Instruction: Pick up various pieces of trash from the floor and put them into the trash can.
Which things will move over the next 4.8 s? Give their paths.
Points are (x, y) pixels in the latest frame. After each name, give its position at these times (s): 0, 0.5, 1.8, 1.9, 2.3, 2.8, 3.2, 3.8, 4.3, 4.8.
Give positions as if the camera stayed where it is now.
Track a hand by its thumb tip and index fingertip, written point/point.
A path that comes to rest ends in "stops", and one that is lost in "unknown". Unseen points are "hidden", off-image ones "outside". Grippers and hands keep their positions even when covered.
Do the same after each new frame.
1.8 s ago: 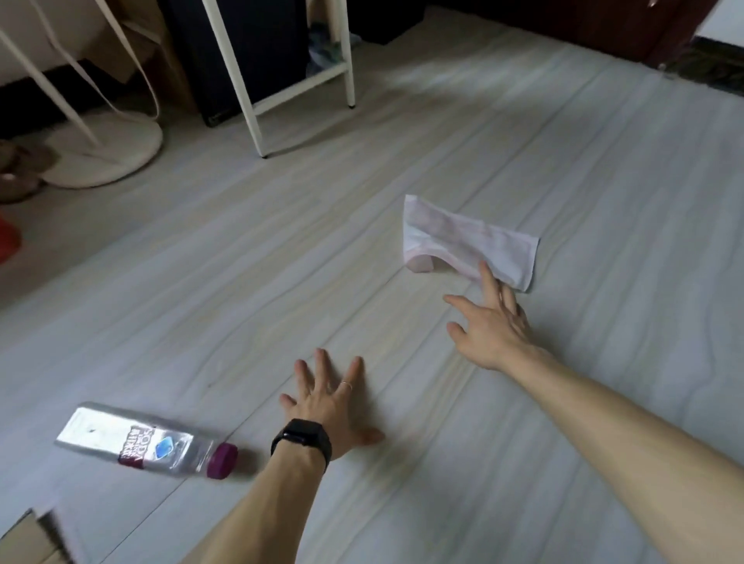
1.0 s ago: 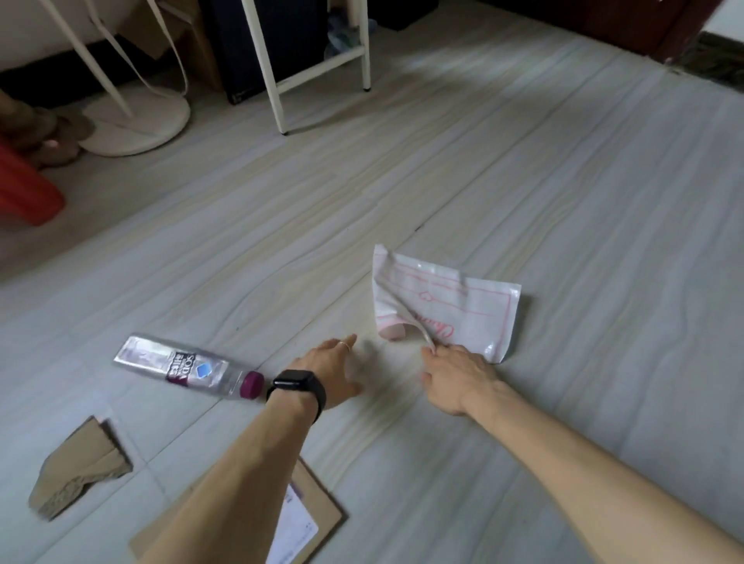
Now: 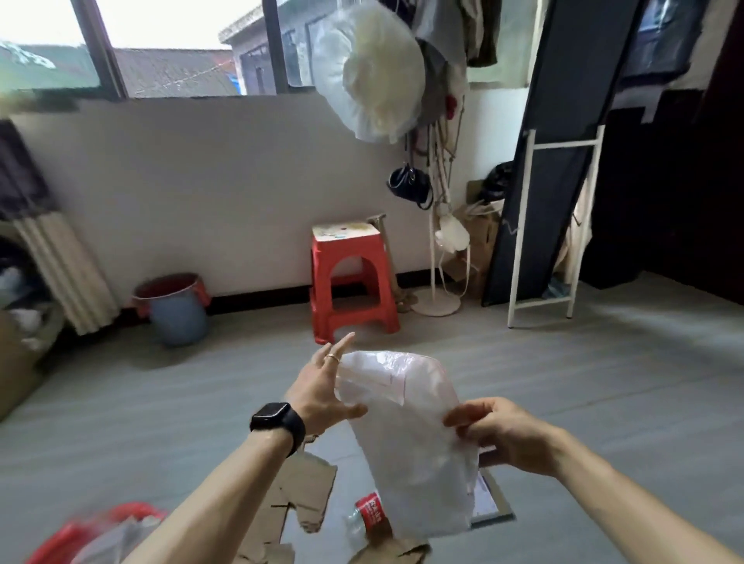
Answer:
white plastic bag with pink print: (409, 440) (310, 507) (293, 496) (295, 493) (298, 487) (285, 486) (263, 461) (268, 461) (255, 426) (274, 436)
left hand: (370, 410)/(355, 332) (297, 448)/(283, 465) (241, 435)/(245, 422) (241, 439)/(241, 416) (238, 427)/(241, 419) (235, 431)/(232, 412) (218, 428)/(219, 419) (223, 436)/(221, 411) (214, 423)/(220, 413) (225, 437)/(221, 416)
right hand: (469, 446)/(446, 433) (339, 461)/(334, 400) (332, 424)/(328, 419) (336, 427)/(335, 414) (334, 412)/(329, 403) (325, 419)/(326, 407) (320, 411)/(313, 400) (321, 422)/(321, 411) (318, 414)/(315, 405) (326, 416)/(326, 404)

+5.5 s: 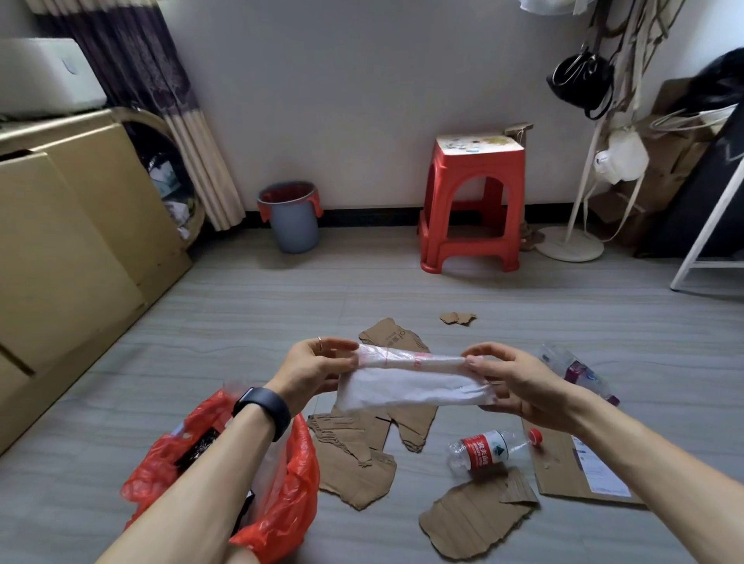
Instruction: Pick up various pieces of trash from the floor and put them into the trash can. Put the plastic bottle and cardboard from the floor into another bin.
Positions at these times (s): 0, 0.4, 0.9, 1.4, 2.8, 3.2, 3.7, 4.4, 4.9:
white plastic bag with pink print: (414, 376) (407, 364) (388, 369) (279, 436) (252, 453) (230, 463) (230, 463) hidden hidden
clear bottle with purple cap: (578, 373) (578, 373) (578, 373) (578, 373) (578, 373) (578, 373) (578, 373) (576, 368) (565, 400)
clear bottle with red cap and label: (492, 450) (492, 450) (492, 450) (492, 450) (492, 450) (492, 450) (492, 450) (506, 438) (463, 372)
left hand: (360, 362)/(359, 348) (353, 358)/(353, 350) (333, 378)/(333, 360) (224, 492)/(234, 467) (218, 508)/(219, 491) (197, 530)/(193, 526) (363, 404)/(362, 385) (514, 455)/(505, 424) (475, 382)/(457, 351)
right hand: (466, 365)/(458, 362) (467, 373)/(459, 353) (436, 359)/(433, 359) (324, 396)/(320, 392) (269, 442)/(268, 434) (301, 458)/(294, 425) (482, 429)/(479, 408) (577, 390)/(603, 368) (570, 402)/(586, 405)

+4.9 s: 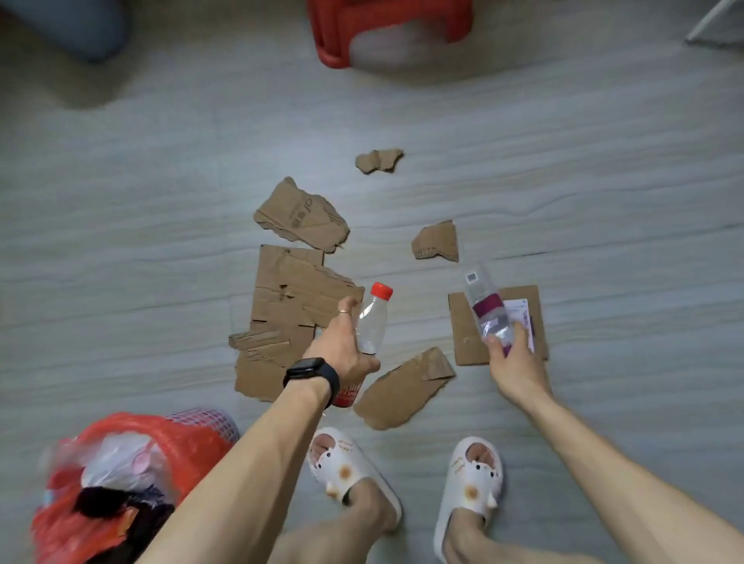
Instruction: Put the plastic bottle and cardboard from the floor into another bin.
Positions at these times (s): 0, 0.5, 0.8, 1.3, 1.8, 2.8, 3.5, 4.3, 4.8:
clear bottle with purple cap: (491, 309) hidden hidden hidden hidden outside outside stops
clear bottle with red cap and label: (365, 340) hidden hidden hidden outside outside (54, 7) stops

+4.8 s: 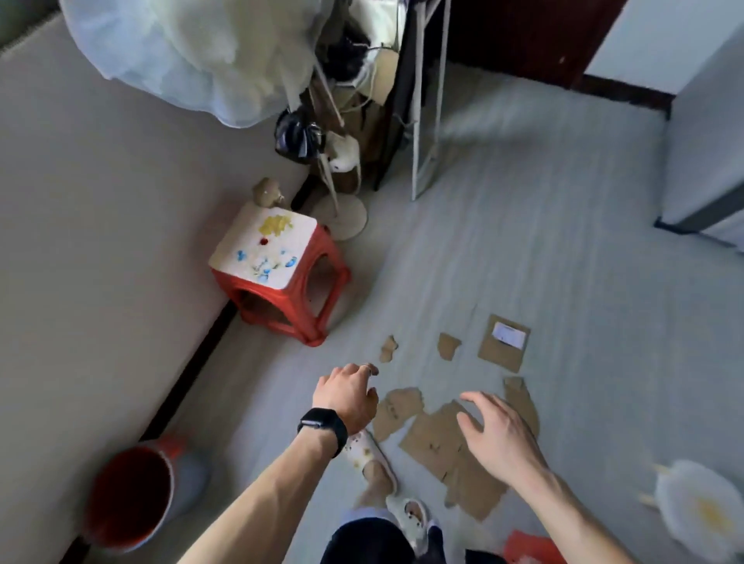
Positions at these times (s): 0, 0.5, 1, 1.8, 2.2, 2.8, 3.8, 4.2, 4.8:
tiny narrow cardboard scrap: (388, 348) (388, 348) (388, 348) (376, 359) (318, 387) (135, 474) hidden hidden hidden
small torn cardboard piece: (448, 345) (448, 345) (448, 345) (410, 348) (326, 381) (130, 477) hidden hidden hidden
left hand: (373, 385)/(377, 366) (384, 350)/(383, 338) (392, 338)/(382, 330) (373, 357)/(375, 361) (315, 385)/(318, 384) (170, 537)/(142, 528) (359, 435)/(347, 418) (397, 409)/(388, 390) (403, 400)/(394, 385)
right hand: (461, 412)/(460, 396) (470, 349)/(476, 337) (448, 329)/(452, 318) (404, 344)/(412, 342) (322, 381)/(323, 374) (137, 465)/(127, 448) (397, 397)/(396, 385) (454, 362)/(461, 350) (476, 354)/(490, 345)

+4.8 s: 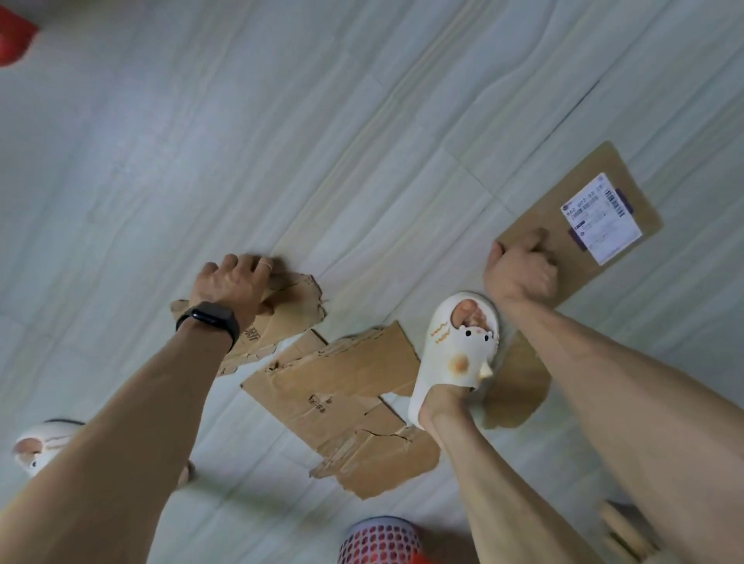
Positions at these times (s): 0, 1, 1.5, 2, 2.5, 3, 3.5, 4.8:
torn cardboard piece with printed logo: (262, 316) outside hidden outside outside outside outside outside
cardboard with white shipping label: (578, 227) outside hidden outside outside outside outside outside
left hand: (274, 305)/(264, 260) outside unknown

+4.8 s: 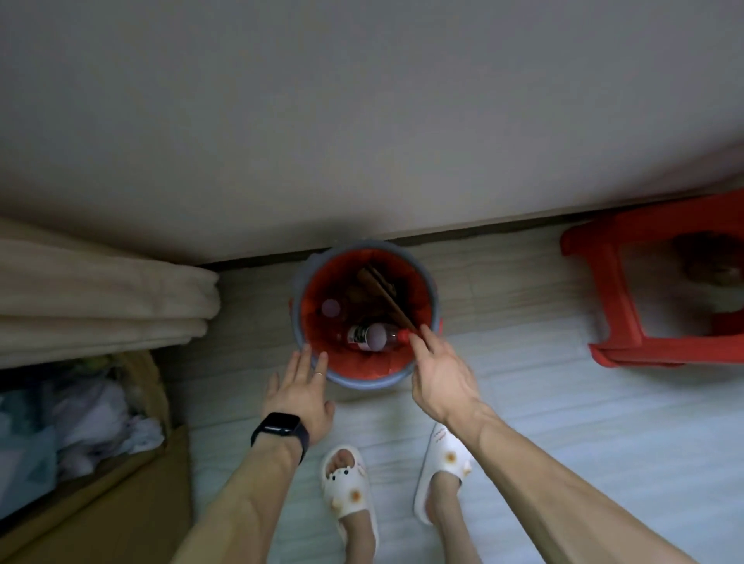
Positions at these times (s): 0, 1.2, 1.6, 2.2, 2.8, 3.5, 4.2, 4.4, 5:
plain tapered torn cardboard piece: outside outside outside outside outside (521, 400) (415, 296) (401, 297) (401, 297)
rectangular cardboard with printed characters: outside outside outside outside (586, 514) (353, 454) (281, 419) (334, 440) (492, 406)
left hand: (333, 396)/(323, 345) outside outside outside/(562, 559) (558, 552)/(557, 555) (335, 464)/(326, 471) (264, 447)/(257, 448) (301, 458)/(298, 446) (371, 387)/(366, 347)
right hand: (423, 373)/(414, 331) outside outside outside outside (607, 458)/(616, 439) (434, 335)/(430, 294) (397, 408)/(390, 351) (552, 412)/(549, 402)

